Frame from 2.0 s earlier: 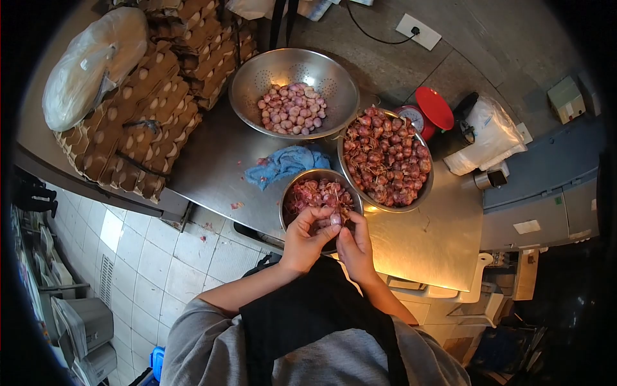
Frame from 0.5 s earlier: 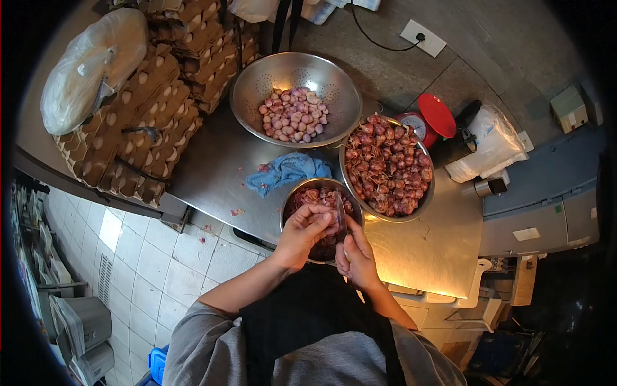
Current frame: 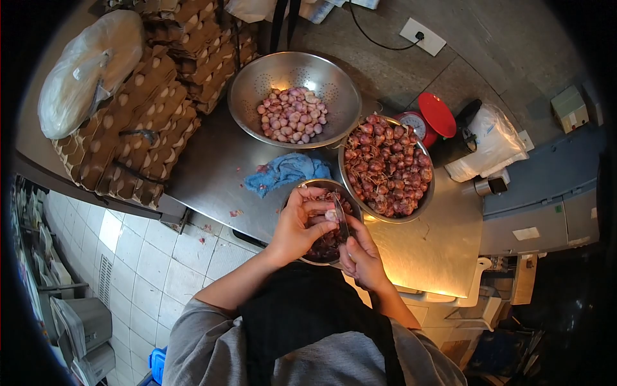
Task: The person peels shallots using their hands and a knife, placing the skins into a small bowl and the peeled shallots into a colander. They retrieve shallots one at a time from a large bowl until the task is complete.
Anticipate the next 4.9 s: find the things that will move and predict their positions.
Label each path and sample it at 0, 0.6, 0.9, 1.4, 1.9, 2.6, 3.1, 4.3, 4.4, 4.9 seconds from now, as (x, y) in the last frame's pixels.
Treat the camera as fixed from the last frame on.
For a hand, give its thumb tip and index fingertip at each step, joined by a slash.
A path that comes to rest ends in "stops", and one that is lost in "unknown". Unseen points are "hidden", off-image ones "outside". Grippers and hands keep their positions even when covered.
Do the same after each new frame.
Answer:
small paring knife: (342, 221) (345, 215) (341, 219) (356, 214) (332, 227) (338, 219) (352, 210) (349, 218) (356, 212) (341, 225)
left hand: (333, 224)/(322, 193) (333, 224)/(320, 199) (331, 224)/(318, 200) (328, 229)/(321, 206) (326, 231)/(321, 201) (327, 225)/(318, 194) (331, 224)/(321, 194) (336, 231)/(330, 203) (335, 229)/(332, 204) (332, 224)/(336, 213)
right hand: (352, 239)/(344, 217) (351, 236)/(346, 216) (348, 242)/(344, 219) (355, 236)/(352, 216) (340, 248)/(341, 221) (343, 243)/(341, 222) (353, 235)/(352, 214) (351, 241)/(352, 219) (356, 238)/(353, 220) (345, 245)/(350, 218)

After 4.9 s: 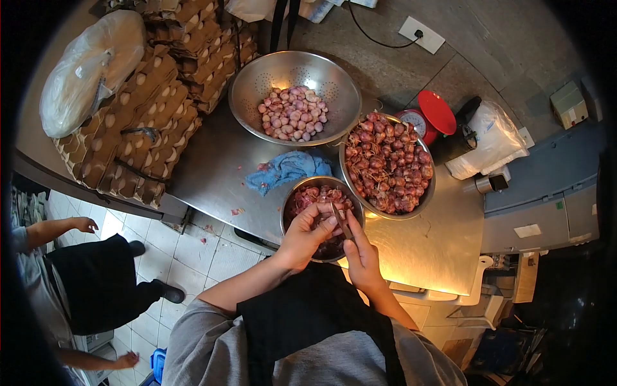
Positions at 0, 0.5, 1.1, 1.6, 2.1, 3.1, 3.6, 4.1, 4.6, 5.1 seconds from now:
small paring knife: (342, 221) (357, 207) (338, 222) (349, 220) (347, 216) (336, 223) (352, 210) (345, 218) (358, 204) (348, 213)
left hand: (333, 220)/(338, 209) (334, 218)/(339, 205) (334, 223)/(328, 199) (337, 226)/(325, 201) (335, 230)/(321, 204) (332, 231)/(323, 207) (329, 226)/(333, 212) (331, 218)/(334, 208) (338, 220)/(341, 208) (337, 219)/(341, 209)
right hand: (347, 241)/(351, 214) (359, 229)/(358, 210) (346, 242)/(349, 215) (353, 239)/(353, 215) (350, 243)/(349, 223) (343, 246)/(345, 220) (353, 230)/(352, 211) (346, 237)/(346, 215) (360, 224)/(360, 204) (356, 238)/(349, 217)

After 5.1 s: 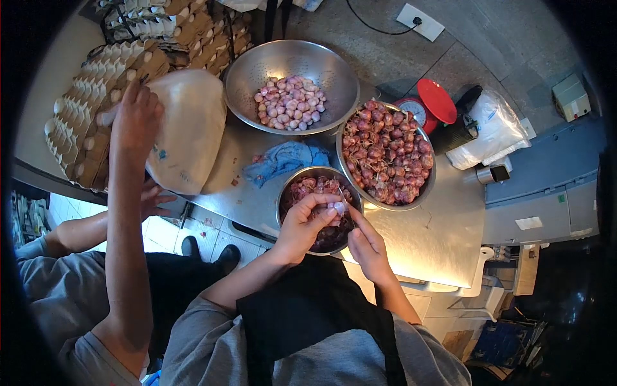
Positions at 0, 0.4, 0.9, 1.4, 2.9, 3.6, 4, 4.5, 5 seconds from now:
small paring knife: (346, 205) (349, 211) (346, 209) (343, 201) (362, 200) (354, 220) (366, 216) (389, 227) (327, 225)
small purple shallot: (337, 207) (338, 213) (331, 211) (326, 203) (336, 206) hidden hidden hidden hidden
small purple shallot: hidden hidden hidden hidden hidden hidden (396, 146) (398, 152) (324, 216)
left hand: (334, 211)/(338, 200) (334, 216)/(339, 204) (324, 211)/(330, 201) (318, 205)/(323, 194) (327, 208)/(335, 195) (372, 139)/(378, 129) (391, 151)/(395, 148) (397, 159)/(399, 148) (319, 219)/(324, 203)
right hand: (354, 230)/(347, 209) (357, 233)/(348, 213) (356, 226)/(340, 210) (347, 230)/(343, 205) (364, 220)/(363, 200) (356, 249)/(357, 224) (369, 252)/(368, 231) (386, 249)/(390, 226) (337, 249)/(338, 221)

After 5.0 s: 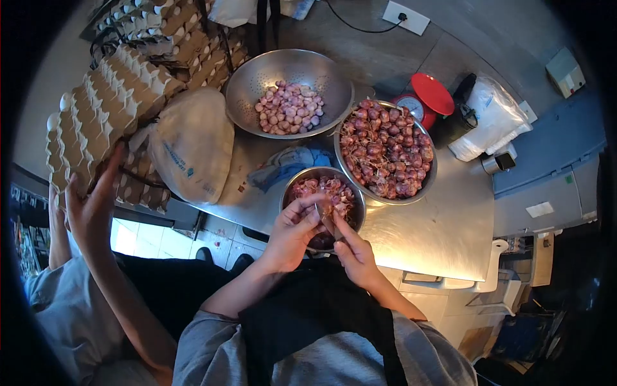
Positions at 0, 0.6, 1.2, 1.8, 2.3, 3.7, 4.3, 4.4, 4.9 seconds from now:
small paring knife: (326, 220) (328, 226) (344, 199) (353, 189) (333, 203) (341, 204) (333, 214) (333, 214) (340, 204)
small purple shallot: (321, 211) (318, 223) (331, 212) (321, 209) (322, 207) (329, 212) (324, 214) (324, 216) (333, 220)
left hand: (316, 214)/(321, 199) (320, 228)/(318, 212) (327, 221)/(324, 205) (319, 210)/(322, 195) (323, 208)/(321, 197) (323, 215)/(323, 204) (319, 214)/(320, 204) (324, 220)/(322, 208) (334, 230)/(329, 215)
right hand: (336, 243)/(336, 216) (333, 250)/(334, 224) (348, 221)/(345, 211) (358, 211)/(356, 200) (341, 227)/(340, 204) (350, 224)/(344, 205) (343, 240)/(341, 215) (339, 239)/(342, 212) (347, 226)/(341, 213)

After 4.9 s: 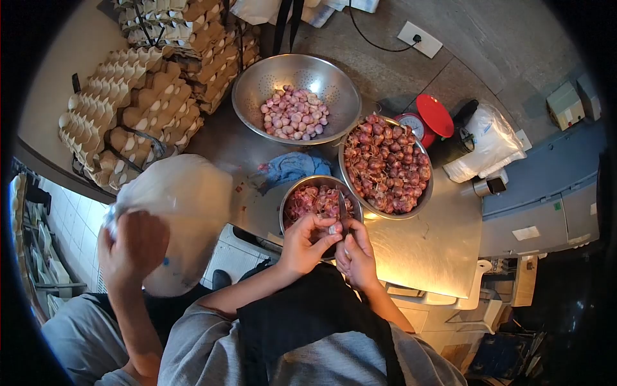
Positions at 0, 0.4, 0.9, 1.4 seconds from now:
small purple shallot: (335, 229) (332, 218) (326, 221) (327, 218)
left hand: (335, 238)/(331, 224) (332, 227)/(332, 209) (323, 223)/(324, 207) (321, 217)/(324, 210)

